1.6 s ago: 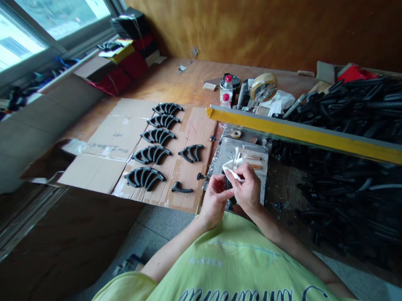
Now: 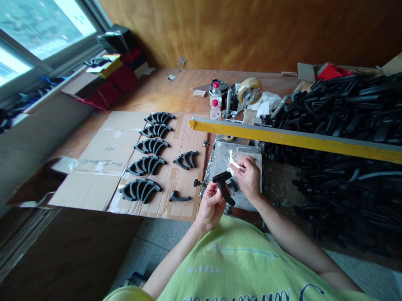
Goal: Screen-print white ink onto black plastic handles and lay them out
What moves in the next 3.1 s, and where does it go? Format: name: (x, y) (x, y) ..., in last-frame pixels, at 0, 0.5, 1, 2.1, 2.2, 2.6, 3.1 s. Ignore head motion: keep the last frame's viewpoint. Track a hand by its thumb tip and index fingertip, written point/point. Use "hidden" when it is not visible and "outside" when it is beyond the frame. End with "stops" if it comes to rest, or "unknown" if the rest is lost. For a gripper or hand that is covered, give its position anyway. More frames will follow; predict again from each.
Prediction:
white wiping cloth: (233, 164) (244, 166) (246, 169) (218, 175) (216, 174) (223, 174) (238, 165)
black plastic handle: (224, 187) (213, 179) (215, 180) hidden hidden hidden hidden
black plastic handle: (180, 198) (180, 198) (180, 198) (209, 180) (213, 185) (217, 186) (223, 187)
left hand: (222, 189)/(218, 184) (212, 177)/(211, 173) (207, 180)/(207, 179) (225, 187)/(222, 186) (227, 189)/(224, 189) (231, 191)/(227, 191) (231, 189)/(227, 186)
right hand: (230, 165)/(235, 170) (240, 163)/(245, 168) (244, 168)/(248, 171) (216, 178)/(220, 180) (214, 178)/(218, 180) (222, 174)/(227, 179) (235, 165)/(239, 170)

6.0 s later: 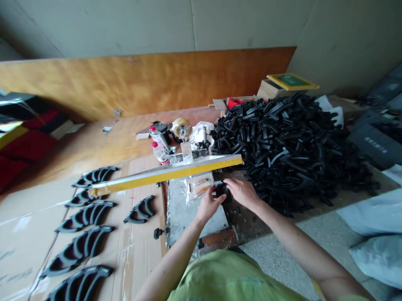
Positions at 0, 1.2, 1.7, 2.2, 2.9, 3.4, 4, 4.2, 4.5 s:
yellow-edged screen-printing frame: (176, 170) (176, 170) (176, 170) (185, 199) (195, 203) (195, 203) (192, 204) (189, 202) (185, 170)
small ink squeegee: (187, 152) (187, 152) (187, 152) (187, 152) (191, 167) (186, 190) (181, 170) (181, 156) (181, 156)
black plastic handle: (220, 190) (199, 186) (193, 187) hidden hidden hidden hidden hidden (199, 186)
left hand: (222, 197)/(217, 189) (169, 226)/(170, 221) (136, 192)/(142, 185) (135, 202)/(153, 196) (167, 217)/(167, 209) (168, 217)/(168, 209) (162, 216)/(163, 208) (144, 207)/(157, 202) (131, 179)/(143, 172)
right hand: (229, 187)/(224, 184) (203, 186)/(199, 186) (189, 194)/(184, 184) (216, 182)/(216, 185) (196, 168)/(197, 165) (196, 191)/(195, 192) (186, 173)/(181, 165) (196, 152)/(194, 144) (206, 180)/(205, 175)

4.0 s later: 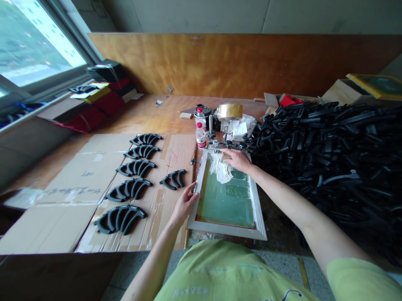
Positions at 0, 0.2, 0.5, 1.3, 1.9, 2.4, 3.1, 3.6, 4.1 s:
yellow-edged screen-printing frame: (226, 192) (230, 190) (242, 157) (243, 155) (243, 155) (232, 188) (225, 192) (225, 192) (244, 151)
small ink squeegee: (225, 156) (229, 143) (229, 143) (229, 143) (229, 143) (229, 143) (224, 179) (224, 168) (230, 138)
black plastic handle: hidden hidden (230, 177) (166, 190) hidden hidden hidden hidden hidden
left hand: (199, 192)/(197, 184) (191, 179)/(198, 177) (189, 150)/(195, 147) (170, 187)/(172, 195) (184, 169)/(187, 172) (190, 174)/(199, 173) (200, 194)/(199, 187) (200, 192)/(198, 185) (191, 148)/(197, 146)
right hand: (225, 161)/(222, 152) (240, 143)/(240, 135) (240, 174)/(239, 169) (280, 152)/(276, 152) (233, 179)/(226, 176) unknown

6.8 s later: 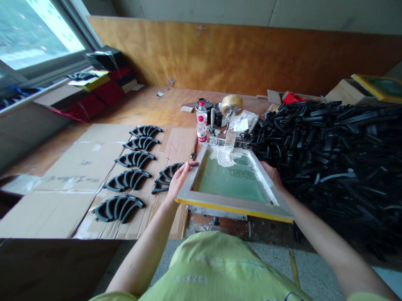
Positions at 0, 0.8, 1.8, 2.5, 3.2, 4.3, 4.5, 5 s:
yellow-edged screen-printing frame: (230, 179) (224, 184) (237, 165) (235, 142) stops
small ink squeegee: (230, 141) (222, 170) (232, 134) stops
black plastic handle: hidden hidden hidden (205, 182) (159, 203) (150, 201) stops
left hand: (190, 165)/(198, 165) (199, 185)/(197, 178) (188, 149)/(198, 150) (203, 186)/(209, 187) (162, 199)/(166, 205) (167, 186)/(164, 186) stops

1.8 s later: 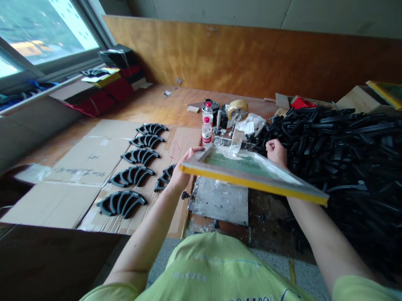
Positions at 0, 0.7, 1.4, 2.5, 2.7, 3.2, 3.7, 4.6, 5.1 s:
yellow-edged screen-printing frame: (242, 170) (240, 146) stops
black plastic handle: hidden (208, 184) (161, 202) (153, 199) (153, 199) (153, 199) (153, 199) (153, 199) (163, 199)
nested bunch of black plastic handles: (165, 177) (165, 177) (165, 177) (169, 173) (170, 173) (171, 173) (175, 158) (181, 131) (181, 131)
left hand: (194, 152)/(203, 152) (206, 189)/(212, 190) (164, 198)/(168, 205) (170, 185)/(167, 185) (170, 185)/(167, 186) (169, 183)/(168, 185) (171, 167)/(170, 168) (174, 147)/(175, 145) (171, 203)/(173, 200)
right hand: (264, 147)/(263, 144) (220, 191)/(216, 186) (185, 189)/(182, 186) (172, 176)/(180, 171) (171, 179)/(179, 171) (175, 178)/(181, 173) (178, 164)/(184, 160) (182, 142)/(184, 137) (230, 179)/(228, 178)

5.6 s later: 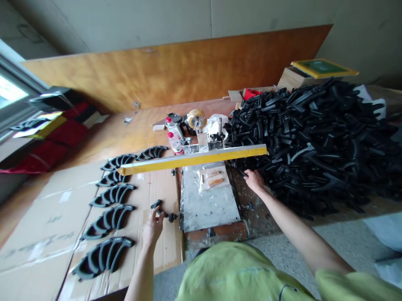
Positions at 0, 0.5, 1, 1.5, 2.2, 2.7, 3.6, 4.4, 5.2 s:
yellow-edged screen-printing frame: (198, 158) (198, 158) (206, 181) (208, 193) (208, 193) (212, 175) (213, 155) (212, 189) (208, 194)
small ink squeegee: (202, 141) (202, 141) (202, 141) (203, 161) (199, 183) (196, 147) (196, 147) (196, 147) (193, 178)
black plastic handle: (242, 173) (209, 179) hidden hidden hidden hidden (151, 220) hidden (148, 219)
left hand: (163, 215)/(160, 210) (171, 197)/(169, 193) (151, 180)/(169, 177) (183, 205)/(182, 198) (182, 205)/(181, 198) (155, 176)/(165, 173) (155, 216)/(159, 225) (159, 192)/(174, 187) (182, 205)/(181, 197)
right hand: (246, 178)/(245, 174) (212, 179)/(208, 178) unknown

